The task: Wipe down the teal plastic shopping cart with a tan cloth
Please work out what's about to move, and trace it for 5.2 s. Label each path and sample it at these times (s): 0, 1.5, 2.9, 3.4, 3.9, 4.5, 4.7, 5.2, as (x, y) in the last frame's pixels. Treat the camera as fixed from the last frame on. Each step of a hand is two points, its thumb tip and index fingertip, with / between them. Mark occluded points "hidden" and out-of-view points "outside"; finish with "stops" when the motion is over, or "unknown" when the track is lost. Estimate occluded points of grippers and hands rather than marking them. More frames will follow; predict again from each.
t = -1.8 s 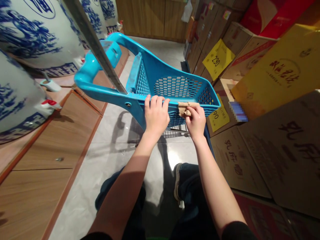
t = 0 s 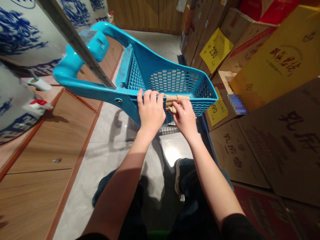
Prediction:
tan cloth: (173, 103) (186, 103) (192, 103) (194, 103) (193, 102) (184, 103) (187, 103) (191, 103)
right hand: (179, 111)/(172, 105) (188, 108)/(182, 104) (192, 107)/(187, 104) (195, 107)/(189, 103) (193, 108)/(188, 104) (187, 110)/(181, 105) (191, 108)/(184, 104) (193, 108)/(188, 104)

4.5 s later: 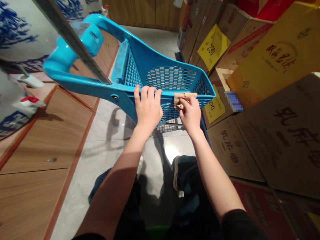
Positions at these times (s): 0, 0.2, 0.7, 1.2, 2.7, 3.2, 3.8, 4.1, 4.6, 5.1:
tan cloth: (181, 100) (184, 100) (188, 100) (191, 100) (190, 102) (183, 102) (183, 102) (189, 102) (190, 102) (196, 102)
left hand: (160, 105)/(164, 91) (160, 105)/(164, 91) (159, 104)/(164, 91) (158, 103)/(163, 92) (154, 105)/(158, 94) (159, 107)/(165, 90) (163, 112)/(169, 95) stops
right hand: (184, 107)/(178, 102) (188, 105)/(182, 101) (191, 105)/(185, 101) (192, 104)/(187, 100) (192, 108)/(187, 104) (188, 110)/(181, 105) (190, 108)/(184, 104) (193, 107)/(187, 103) (194, 107)/(188, 103) (198, 106)/(193, 102)

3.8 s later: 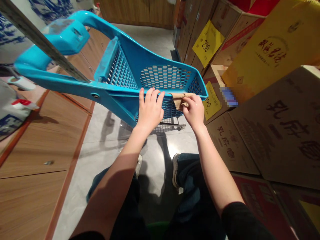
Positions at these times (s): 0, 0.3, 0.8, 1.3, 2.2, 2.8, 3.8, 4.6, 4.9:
tan cloth: (179, 100) (186, 100) (187, 100) (192, 100) (198, 99) (186, 100) (184, 100) (199, 99) (192, 99)
right hand: (187, 106)/(180, 102) (189, 105)/(184, 101) (190, 104)/(185, 100) (195, 103)/(190, 100) (199, 103)/(195, 99) (192, 105)/(186, 101) (190, 106)/(185, 101) (202, 103)/(198, 100) (197, 105)/(193, 101)

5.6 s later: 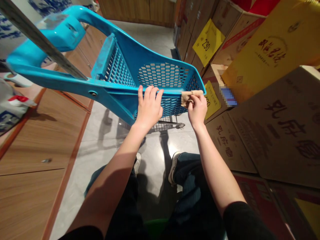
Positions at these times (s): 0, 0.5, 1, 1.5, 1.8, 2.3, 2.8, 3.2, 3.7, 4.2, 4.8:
tan cloth: (189, 97) (190, 98) (176, 98) (171, 98) (184, 97) (181, 98) (182, 99) (175, 98) (178, 98) (177, 98) (202, 95)
left hand: (157, 108)/(163, 92) (159, 106)/(163, 92) (159, 108)/(164, 90) (159, 108)/(164, 90) (159, 108)/(164, 90) (158, 107)/(164, 89) (155, 105)/(159, 86) (151, 103)/(157, 87) (151, 102)/(157, 88) (151, 105)/(157, 88) (152, 105)/(157, 88)
right hand: (191, 102)/(187, 97) (192, 103)/(188, 98) (181, 103)/(175, 98) (178, 105)/(170, 99) (189, 102)/(182, 97) (187, 102)/(180, 98) (190, 102)/(186, 96) (185, 103)/(177, 99) (186, 101)/(179, 98) (186, 101)/(179, 98) (217, 96)/(219, 86)

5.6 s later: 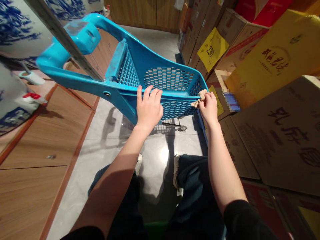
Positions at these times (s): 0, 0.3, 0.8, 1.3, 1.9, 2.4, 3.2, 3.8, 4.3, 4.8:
tan cloth: (201, 98) (194, 98) (187, 96) (186, 97) (184, 97) (184, 97) (182, 98) (188, 97) (181, 98) (187, 97)
left hand: (158, 107)/(165, 91) (158, 106)/(164, 90) (158, 107)/(164, 90) (152, 102)/(154, 87) (148, 99)/(153, 91) (147, 98)/(153, 91) (150, 99)/(156, 91) stops
right hand: (200, 100)/(197, 96) (199, 102)/(194, 98) (191, 100)/(186, 97) (190, 101)/(184, 99) (189, 101)/(183, 97) (187, 101)/(181, 97) (183, 101)/(182, 94) (188, 101)/(185, 96) (186, 102)/(183, 92) (191, 102)/(187, 99)

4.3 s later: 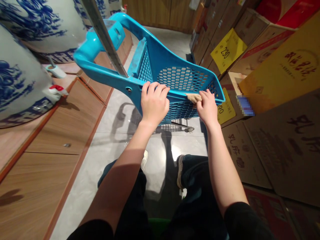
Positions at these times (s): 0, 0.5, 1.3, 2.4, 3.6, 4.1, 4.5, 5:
teal plastic shopping cart: (157, 72) (157, 72) (155, 73) (154, 76) (153, 77) (155, 78) (161, 79) (167, 79)
tan cloth: (194, 98) (200, 97) (202, 99) (175, 93) (166, 92) (166, 89) (178, 90) (181, 89)
left hand: (164, 98)/(172, 89) (164, 99)/(172, 89) (153, 98)/(160, 86) (156, 95)/(164, 87) (141, 89)/(147, 77) (149, 92)/(155, 83) (145, 97)/(154, 90) (147, 98)/(152, 86)
right hand: (198, 102)/(195, 92) (204, 102)/(199, 99) (201, 99)/(197, 99) (178, 98)/(172, 88) (169, 97)/(161, 88) (170, 95)/(164, 85) (182, 96)/(175, 86) (183, 93)/(177, 86)

